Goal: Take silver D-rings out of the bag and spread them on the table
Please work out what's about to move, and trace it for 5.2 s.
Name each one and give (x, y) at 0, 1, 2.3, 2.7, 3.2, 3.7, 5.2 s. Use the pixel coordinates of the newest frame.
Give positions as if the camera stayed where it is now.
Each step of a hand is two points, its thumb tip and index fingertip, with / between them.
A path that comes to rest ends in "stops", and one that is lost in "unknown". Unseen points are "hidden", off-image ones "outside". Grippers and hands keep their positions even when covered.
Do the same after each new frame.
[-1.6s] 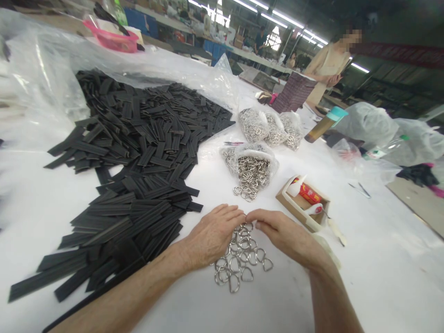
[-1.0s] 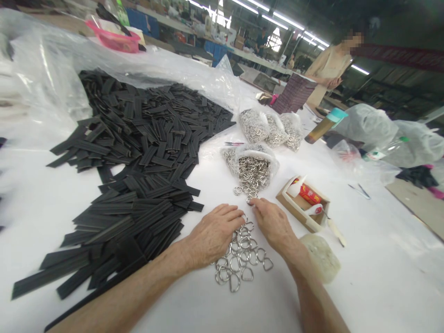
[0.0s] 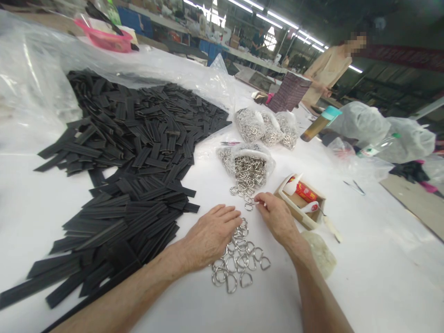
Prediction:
silver D-ring: (249, 206) (243, 219) hidden hidden hidden hidden hidden
silver D-ring: (248, 199) (248, 199) (250, 209) hidden hidden hidden hidden
silver D-ring: hidden hidden (250, 194) (250, 194) (249, 197) (242, 223) hidden
silver D-ring: hidden hidden (241, 194) (241, 194) (241, 194) (241, 194) (238, 220)
right hand: (260, 204)/(254, 203) (245, 216)/(241, 221) (255, 212)/(250, 215) (257, 205)/(247, 204) (258, 204)/(247, 201) (252, 217)/(245, 225) (249, 217)/(239, 223)

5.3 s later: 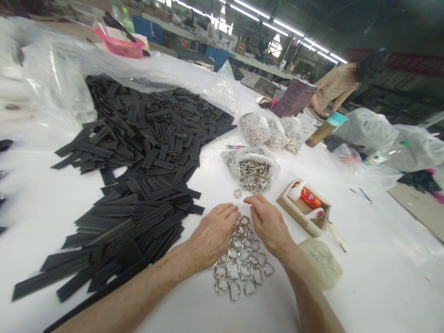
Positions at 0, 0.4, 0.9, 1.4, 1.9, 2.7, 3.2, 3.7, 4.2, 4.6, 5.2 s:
silver D-ring: (237, 193) (237, 193) (240, 194) (246, 202) (246, 202) (247, 214) hidden hidden hidden hidden hidden
silver D-ring: hidden hidden hidden hidden hidden hidden hidden (246, 191) (246, 201) stops
right hand: (253, 210)/(241, 204) (250, 205)/(241, 203) (250, 208)/(236, 196) (252, 218)/(237, 221) (259, 200)/(249, 191) (251, 213)/(243, 216) (252, 211)/(243, 214) (255, 201)/(241, 191) (261, 207)/(250, 203) (263, 205)/(255, 204) (264, 206)/(257, 200)

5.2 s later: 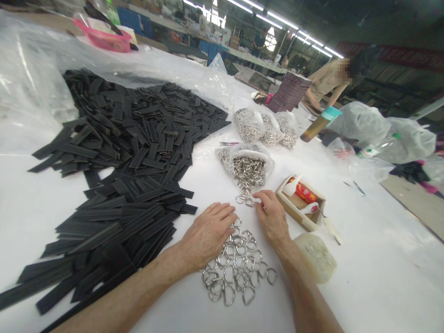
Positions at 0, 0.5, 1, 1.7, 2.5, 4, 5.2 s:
silver D-ring: (240, 199) (240, 199) (239, 199) (240, 222) hidden hidden hidden
silver D-ring: (249, 202) (242, 218) hidden hidden hidden hidden hidden
silver D-ring: hidden hidden hidden (244, 194) (240, 209) (238, 215) hidden
right hand: (259, 204)/(251, 198) (250, 217)/(244, 222) (250, 211)/(237, 202) (255, 210)/(242, 207) (253, 225)/(242, 233) (248, 194)/(237, 186) (249, 208)/(239, 206)

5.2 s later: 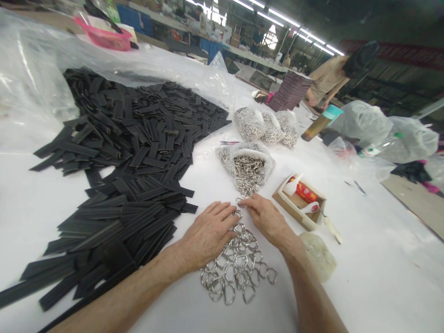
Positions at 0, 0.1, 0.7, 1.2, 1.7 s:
silver D-ring: hidden hidden (248, 201) (247, 201) (244, 209)
right hand: (248, 207)/(238, 205) (250, 210)/(239, 208) (259, 209)/(249, 208) (255, 204)/(249, 203) (250, 206)/(248, 209)

